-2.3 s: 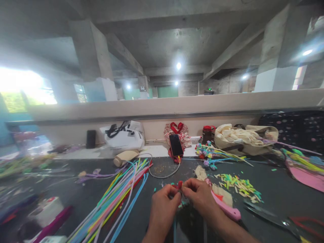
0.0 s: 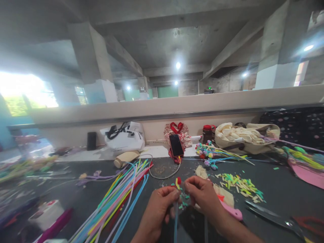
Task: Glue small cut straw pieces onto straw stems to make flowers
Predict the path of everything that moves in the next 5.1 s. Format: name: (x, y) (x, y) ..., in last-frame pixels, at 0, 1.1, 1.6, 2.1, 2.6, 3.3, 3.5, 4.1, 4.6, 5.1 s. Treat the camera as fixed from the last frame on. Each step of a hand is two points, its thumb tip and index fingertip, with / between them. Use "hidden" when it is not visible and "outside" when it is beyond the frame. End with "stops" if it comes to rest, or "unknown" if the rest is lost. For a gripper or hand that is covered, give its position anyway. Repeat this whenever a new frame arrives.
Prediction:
blue stem with red and yellow flower tip: (177, 206) (175, 225) (177, 225) (177, 216) (177, 208) (178, 204) (181, 206) (180, 206) (175, 207) (173, 210)
left hand: (180, 190)/(181, 198) (189, 213)/(185, 208) (186, 210)/(184, 211) (184, 202)/(182, 206) (183, 198)/(180, 201) (183, 192)/(181, 197) (185, 193)/(183, 195) (182, 190)/(181, 189) (180, 189)/(180, 194) (182, 189)/(179, 195)
right hand: (184, 185)/(185, 191) (190, 203)/(186, 202) (192, 204)/(187, 204) (186, 185)/(186, 197) (191, 178)/(188, 181) (182, 187)/(185, 193) (183, 185)/(186, 192) (180, 188)/(183, 193) (181, 188)/(188, 196) (185, 182)/(190, 191)

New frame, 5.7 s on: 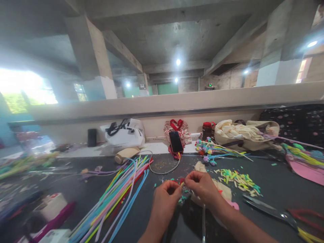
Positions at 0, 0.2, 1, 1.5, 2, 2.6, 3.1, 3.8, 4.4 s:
blue stem with red and yellow flower tip: (175, 202) (175, 204) (172, 208) (170, 210) (171, 213) (171, 209) (169, 202) (170, 198) (185, 193)
left hand: (184, 186)/(181, 192) (184, 187)/(181, 194) (182, 193)/(181, 197) (183, 195)/(182, 198) (185, 198)/(182, 201) (184, 191)/(182, 195) (175, 181)/(176, 184) (177, 181)/(177, 181) (171, 175)/(173, 189)
right hand: (187, 182)/(187, 186) (188, 183)/(188, 187) (187, 185)/(185, 189) (186, 184)/(182, 184) (186, 186)/(184, 187) (188, 177)/(186, 180) (186, 182)/(187, 187) (180, 189)/(181, 193) (179, 182)/(182, 194)

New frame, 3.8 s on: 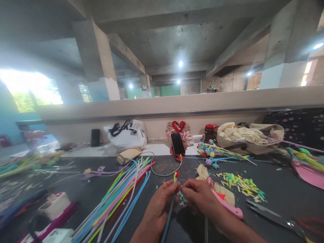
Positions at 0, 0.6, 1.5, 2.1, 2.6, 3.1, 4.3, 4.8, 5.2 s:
blue stem with red and yellow flower tip: (172, 201) (188, 197) (184, 201) (183, 208) (184, 205) (175, 202) (174, 202) (179, 206) (196, 205)
left hand: (179, 184)/(179, 183) (173, 178)/(175, 192) (180, 185)/(181, 189) (177, 181)/(179, 184) (180, 184)/(184, 188) (170, 178)/(172, 178) (178, 185)/(179, 185) (182, 188)/(183, 190) (200, 185)/(199, 188)
right hand: (182, 192)/(183, 197) (182, 185)/(184, 197) (178, 193)/(181, 210) (179, 198)/(179, 206) (179, 199)/(182, 209) (214, 156)/(211, 159) (202, 184)/(195, 184) (231, 188)/(228, 191) (222, 206)/(222, 200)

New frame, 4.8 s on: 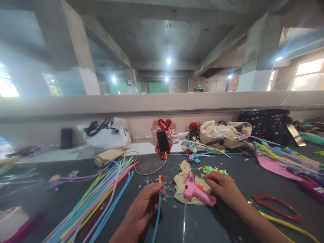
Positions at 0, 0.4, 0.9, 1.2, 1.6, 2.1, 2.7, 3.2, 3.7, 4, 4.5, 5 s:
blue stem with red and yellow flower tip: (159, 202) (175, 199) (176, 199) (177, 199) (180, 193) (180, 190) (180, 189) (179, 189) (176, 189) (170, 186) (175, 188) (177, 190)
pink hot glue gun: (195, 192) (197, 189) (199, 186) (212, 171) (220, 162) (210, 178) (206, 179) (206, 179) (207, 180) (194, 190) (197, 197) (197, 197)
left hand: (163, 185)/(164, 187) (180, 181)/(180, 183) (182, 181)/(180, 184) (183, 183)/(182, 186) (183, 177)/(183, 182) (180, 175)/(182, 179) (180, 176)/(182, 182) (179, 175)/(181, 181) (177, 173)/(178, 178) (170, 169)/(170, 171) (177, 172)/(176, 176) (180, 174)/(179, 179)
right hand: (208, 180)/(205, 183) (200, 196)/(200, 191) (202, 191)/(202, 191) (210, 175)/(207, 175) (221, 162)/(210, 167) (211, 181)/(205, 196) (209, 183)/(207, 200) unknown

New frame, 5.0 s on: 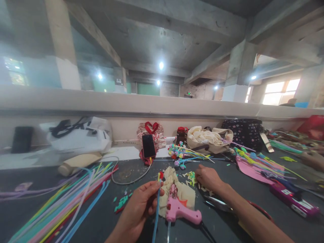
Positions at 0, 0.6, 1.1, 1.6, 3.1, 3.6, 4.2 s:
left hand: (162, 183)/(161, 189) (166, 186)/(164, 193) (166, 185)/(165, 196) (166, 185)/(165, 194) (166, 186)/(164, 192) (166, 186)/(165, 194) (166, 186)/(165, 196)
right hand: (200, 177)/(197, 180) (194, 173)/(194, 173) (199, 173)/(199, 174) (205, 174)/(201, 174) (206, 172)/(207, 174) (210, 177)/(206, 179) (199, 169)/(199, 173)

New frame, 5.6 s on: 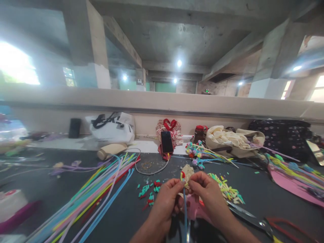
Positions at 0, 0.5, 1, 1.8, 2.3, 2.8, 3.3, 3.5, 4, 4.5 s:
left hand: (186, 180)/(186, 189) (190, 182)/(185, 188) (187, 180)/(184, 189) (192, 186)/(191, 195) (193, 185)/(189, 195) (188, 185)/(187, 194) (189, 185)/(188, 195) (189, 185)/(188, 195) (192, 185)/(189, 193) (190, 188)/(190, 199)
right hand: (188, 182)/(190, 185) (189, 186)/(190, 187) (188, 182)/(189, 188) (191, 182)/(194, 190) (189, 182)/(191, 189) (192, 180)/(190, 189) (188, 183)/(191, 191) (189, 182)/(192, 192) stops

